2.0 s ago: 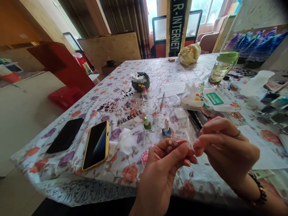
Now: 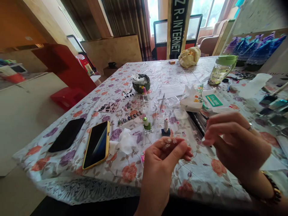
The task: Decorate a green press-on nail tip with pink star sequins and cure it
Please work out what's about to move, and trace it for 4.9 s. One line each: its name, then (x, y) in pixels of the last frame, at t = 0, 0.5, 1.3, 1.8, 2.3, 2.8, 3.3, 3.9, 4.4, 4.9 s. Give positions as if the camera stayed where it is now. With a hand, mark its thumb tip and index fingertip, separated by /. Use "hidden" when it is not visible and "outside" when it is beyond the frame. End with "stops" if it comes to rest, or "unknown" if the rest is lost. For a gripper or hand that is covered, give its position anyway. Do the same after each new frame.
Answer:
small clear plastic sheet: (182, 138) (205, 148) (190, 155) (179, 152) (175, 146) (171, 145) hidden hidden hidden hidden
left hand: (188, 143)/(186, 143) (209, 155)/(196, 137) (196, 164)/(197, 162) (180, 159)/(179, 156) (172, 153)/(172, 151) (170, 154)/(169, 151) (173, 163)/(170, 156) (171, 159)/(172, 156) (170, 159)/(173, 159) (171, 159)/(174, 160)
right hand: (201, 133)/(204, 140) (202, 133)/(203, 137) (196, 152)/(203, 161) (186, 148)/(187, 155) (176, 146)/(172, 152) (173, 145)/(173, 148) (176, 145)/(176, 151) (174, 147)/(174, 151) stops

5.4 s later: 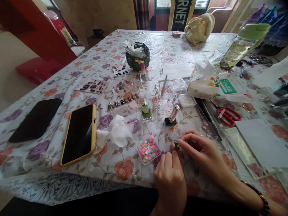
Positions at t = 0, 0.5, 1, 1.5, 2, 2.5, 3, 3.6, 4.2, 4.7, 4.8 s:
right hand: (180, 142)/(178, 146) (179, 142)/(179, 147) (179, 142)/(180, 148) (179, 142)/(181, 148) (178, 142)/(180, 145) (179, 141)/(181, 140) stops

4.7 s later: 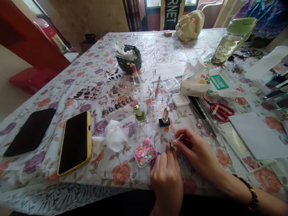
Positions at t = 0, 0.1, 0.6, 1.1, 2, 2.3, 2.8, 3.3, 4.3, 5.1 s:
left hand: (172, 153)/(172, 152) (172, 153)/(172, 151) (172, 154)/(173, 157) (171, 154)/(172, 154) (173, 154)/(173, 147) (173, 155)/(174, 152) (174, 155)/(172, 150) (173, 154)/(173, 151) (176, 164)/(178, 161) (150, 159)/(117, 141)
right hand: (174, 142)/(175, 139) (174, 141)/(175, 139) (173, 143)/(175, 139) (173, 142)/(175, 139) (182, 136)/(180, 141) (189, 134)/(185, 138) (191, 148)/(185, 144) (213, 144)/(212, 116) (213, 133)/(211, 114) (213, 131)/(214, 127)

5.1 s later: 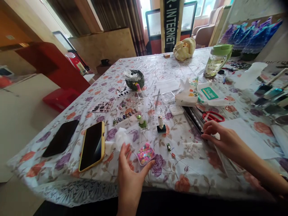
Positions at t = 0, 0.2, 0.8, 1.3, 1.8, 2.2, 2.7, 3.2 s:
clear box of pink star sequins: (145, 154) (145, 154) (144, 150) (145, 150) (138, 147) (134, 145) (133, 142) (132, 146)
left hand: (150, 159)/(124, 144) (150, 157)/(122, 140) (148, 159)/(149, 149) (147, 160)/(149, 149) (143, 157)/(144, 148) (142, 154)/(147, 148) (142, 153)/(138, 144) (162, 134)/(161, 122)
right hand: (203, 134)/(204, 132) (205, 128)/(206, 125) (191, 132)/(188, 124) (174, 156)/(169, 142) (170, 152)/(167, 145) (172, 154)/(169, 143) outside (266, 95)/(269, 87)

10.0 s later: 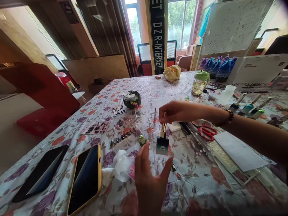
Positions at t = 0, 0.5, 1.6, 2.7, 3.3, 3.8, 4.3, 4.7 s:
green nail tip on a small stand: (174, 168) (174, 168) (174, 168) (174, 168) (174, 168) (174, 168) (176, 168) (167, 166)
dark teal square polish bottle: (162, 146) (149, 162) (152, 162) (155, 155) (155, 153) stops
gold polish cap with brush: (163, 129) (148, 152) (151, 157) (157, 142) (160, 136) (170, 134) (191, 140) (190, 148)
left hand: (165, 157)/(151, 145) (154, 164)/(150, 159) (160, 159)/(151, 152) (158, 159)/(154, 148) (154, 167)/(146, 158) (169, 182)/(167, 172) (175, 174)/(176, 166) (168, 170)/(171, 167)
right hand: (160, 124)/(165, 125) (136, 128)/(142, 132) (153, 153)/(149, 160) (155, 148)/(148, 135) (160, 139)/(156, 125) (171, 135)/(171, 123) (193, 138)/(195, 135) (191, 145)/(195, 143)

